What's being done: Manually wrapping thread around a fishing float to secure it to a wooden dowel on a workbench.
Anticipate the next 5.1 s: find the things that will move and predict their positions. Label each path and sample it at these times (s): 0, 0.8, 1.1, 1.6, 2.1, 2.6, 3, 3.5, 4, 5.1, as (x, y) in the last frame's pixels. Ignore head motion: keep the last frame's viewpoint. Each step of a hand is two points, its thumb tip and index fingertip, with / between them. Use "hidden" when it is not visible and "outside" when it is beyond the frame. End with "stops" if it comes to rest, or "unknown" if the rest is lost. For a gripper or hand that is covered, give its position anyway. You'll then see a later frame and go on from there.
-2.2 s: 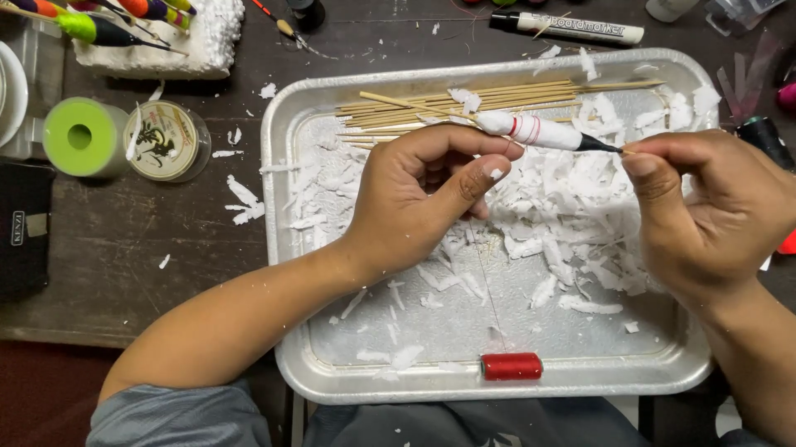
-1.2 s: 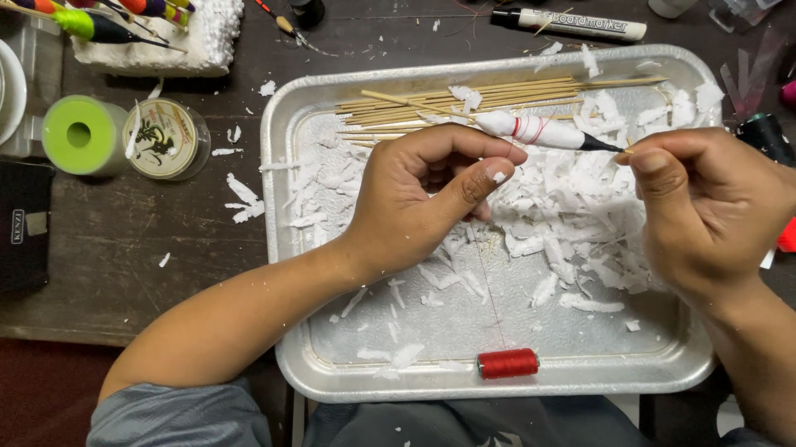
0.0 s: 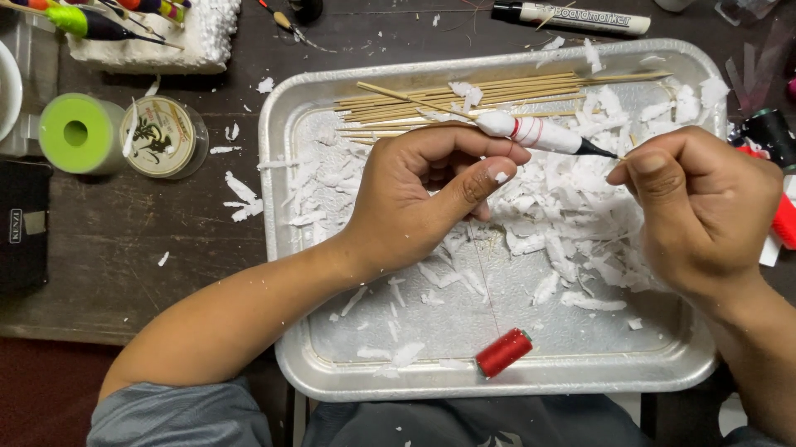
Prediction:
white foam fishing float on a wooden stick: (535, 132) (533, 140) (531, 150) (522, 143) (528, 153) (539, 171) (536, 169) (532, 164) (522, 147) (547, 116)
left hand: (508, 170)/(517, 163) (505, 168)/(503, 161) (508, 169)/(523, 124) (504, 161)/(516, 135) (507, 171)/(515, 150) (511, 188)/(530, 157) (508, 187)/(525, 154) (513, 182)/(522, 152) (501, 166)/(506, 147) (510, 174)/(508, 166)
right hand: (643, 147)/(622, 175) (642, 148)/(624, 184) (640, 150)/(624, 188) (644, 164)/(639, 152) (636, 168)/(632, 160) (626, 176)/(641, 172) (619, 186)/(649, 169) (612, 182)/(645, 168) (633, 166)/(651, 155) (633, 137)/(657, 143)

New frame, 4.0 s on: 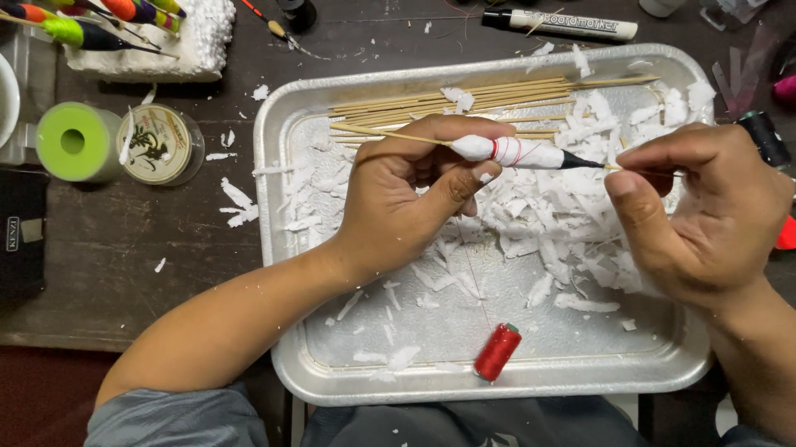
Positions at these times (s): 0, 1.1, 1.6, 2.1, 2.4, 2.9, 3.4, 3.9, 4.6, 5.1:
white foam fishing float on a wooden stick: (511, 151) (536, 120) (533, 127) (527, 127) (529, 124) (531, 123) (538, 114) (532, 123) (543, 122) (548, 122)
red thread spool: (498, 351) (498, 351) (498, 351) (498, 351) (499, 344) (504, 344) (518, 344) (518, 344) (527, 345) (528, 344)
left hand: (489, 170)/(494, 151) (497, 177)/(496, 170) (497, 171)/(499, 164) (497, 174)/(500, 167) (497, 173)/(502, 164) (496, 176)/(502, 164) (497, 173)/(504, 166) (496, 175)/(504, 166) (506, 188)/(522, 176) (502, 186)/(520, 172)
right hand: (620, 169)/(638, 157) (620, 140)/(643, 146) (619, 143)/(637, 147) (610, 146)/(629, 148) (620, 145)/(633, 148) (618, 144)/(628, 151) (628, 145)/(635, 150) (638, 144)/(641, 148) (653, 139)/(642, 152) (658, 137)/(643, 151)

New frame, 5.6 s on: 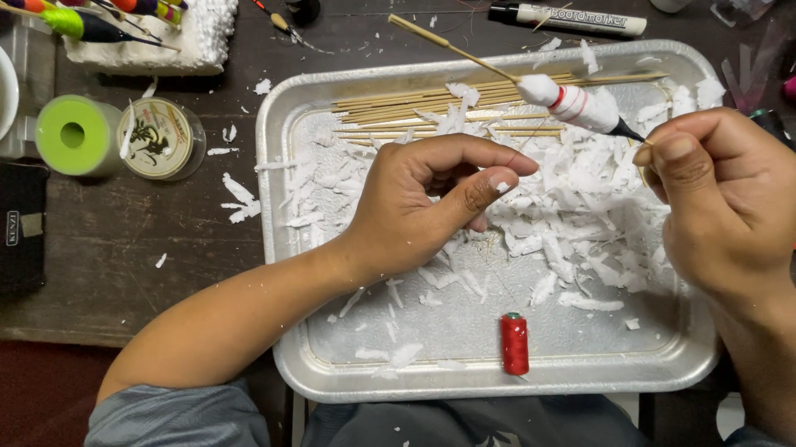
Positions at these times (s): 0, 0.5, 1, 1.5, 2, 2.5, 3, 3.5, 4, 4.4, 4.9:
white foam fishing float on a wooden stick: (572, 103) (571, 107) (569, 115) (557, 130) (546, 155) (535, 169) (526, 165) (529, 135) (530, 134) (528, 135) (527, 140)
red thread spool: (514, 344) (506, 344) (506, 345) (511, 345) (529, 344) (533, 343) (533, 343) (522, 340) (522, 340) stops
left hand: (508, 181)/(525, 169) (505, 173)/(522, 167) (506, 176)/(523, 167) (508, 173)/(521, 170) (503, 173)/(502, 160) (505, 173)/(525, 155) (509, 181)/(522, 155) (496, 166)/(489, 138) (501, 169)/(498, 154) (500, 168)/(504, 149) (502, 174)/(505, 151)
right hand: (670, 127)/(650, 153) (668, 129)/(646, 164) (667, 126)/(644, 177) (654, 132)/(634, 192) (622, 161)/(616, 217) (604, 175)/(605, 225) (607, 171)/(598, 212) (616, 162)/(626, 163) (615, 161)/(623, 168) (622, 162)/(620, 171) (621, 162)/(620, 177)

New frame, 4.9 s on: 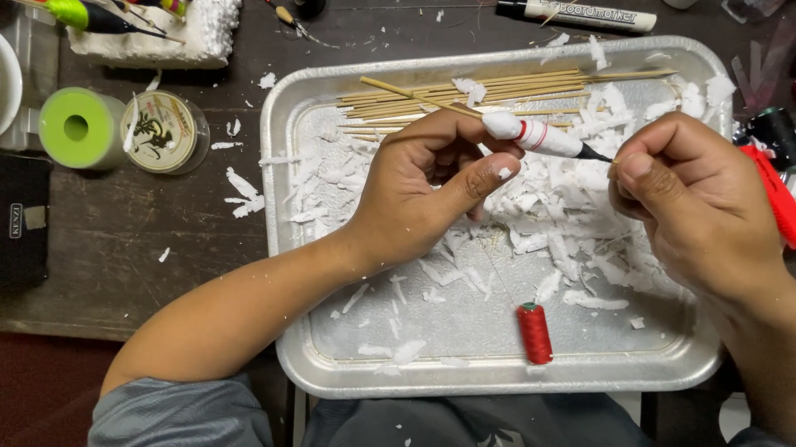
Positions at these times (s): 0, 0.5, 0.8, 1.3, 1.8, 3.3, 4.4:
red thread spool: (535, 333) (570, 326) (567, 325) (562, 318) (554, 314) (546, 307) (525, 288)
left hand: (510, 167)/(513, 144) (510, 171)/(513, 144) (515, 172)/(523, 150) (512, 174)/(522, 152) (514, 177)/(520, 174) (517, 176)/(528, 160) (521, 181)/(538, 178)
right hand: (629, 158)/(628, 173) (632, 153)/(629, 180) (628, 156)/(622, 190) (628, 153)/(616, 192) (625, 151)/(613, 202) (640, 150)/(635, 172) (637, 147)/(625, 190)

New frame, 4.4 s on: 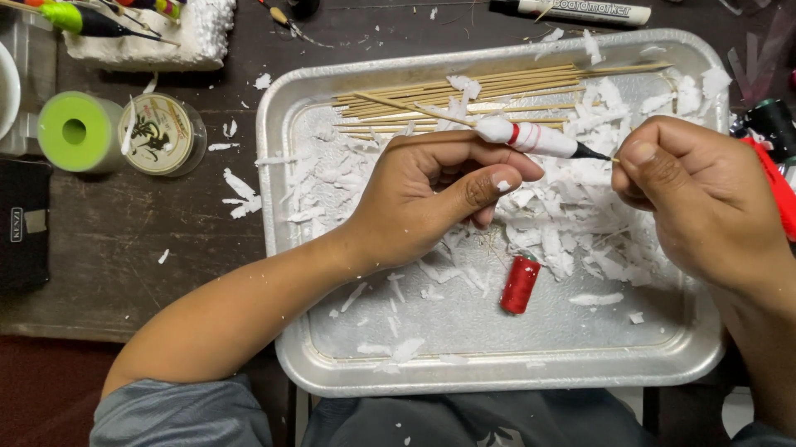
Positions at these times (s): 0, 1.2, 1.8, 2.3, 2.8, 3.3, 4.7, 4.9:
white foam fishing float on a wooden stick: (529, 137) (527, 140) (531, 145) (523, 141) (523, 146) (529, 151) (530, 119) (530, 118)
red thread spool: (520, 284) (562, 300) (561, 301) (559, 291) (559, 295) (549, 295) (541, 336) (541, 336)
left hand: (514, 177)/(531, 174) (515, 176)/(533, 179) (517, 181)/(532, 180) (519, 185)/(537, 183) (520, 189)/(535, 185) (519, 188)/(537, 182) (499, 156)/(487, 152) (501, 163)/(491, 161)
right hand: (632, 141)/(621, 185) (622, 143)/(611, 200) (617, 135)/(610, 176) (613, 140)/(600, 186) (608, 142)/(598, 193) (609, 141)/(596, 201) (625, 141)/(643, 139) (626, 137)/(641, 139)

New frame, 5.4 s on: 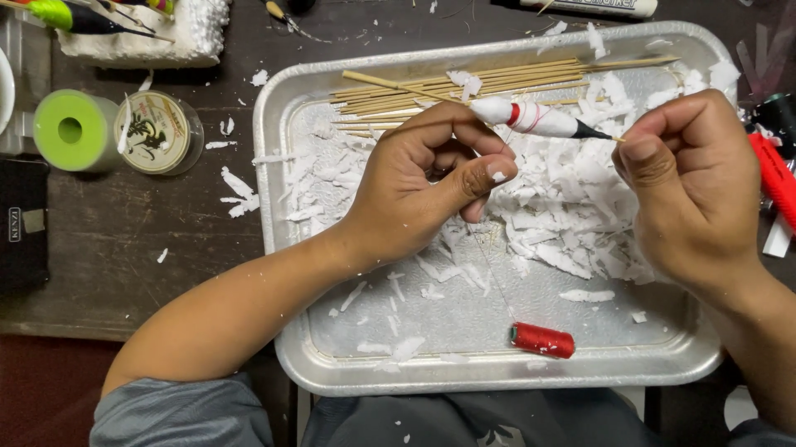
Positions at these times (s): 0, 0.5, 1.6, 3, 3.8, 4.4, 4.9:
white foam fishing float on a wooden stick: (529, 118) (530, 119) (535, 122) (532, 150) (517, 130) (519, 120) (516, 130)
red thread spool: (542, 340) (540, 343) (508, 316) (475, 289) (470, 282) (470, 279) (467, 263)
left hand: (506, 169)/(500, 157) (510, 171)/(510, 176) (512, 175)/(513, 179) (504, 172)/(502, 160) (501, 156)/(513, 114) (502, 161)/(500, 134) (504, 173)/(506, 165)
right hand: (634, 136)/(640, 141) (640, 134)/(639, 147) (646, 124)/(626, 170) (614, 143)/(616, 207) (608, 166)/(609, 162) (620, 150)/(622, 154) (620, 152)/(617, 168)

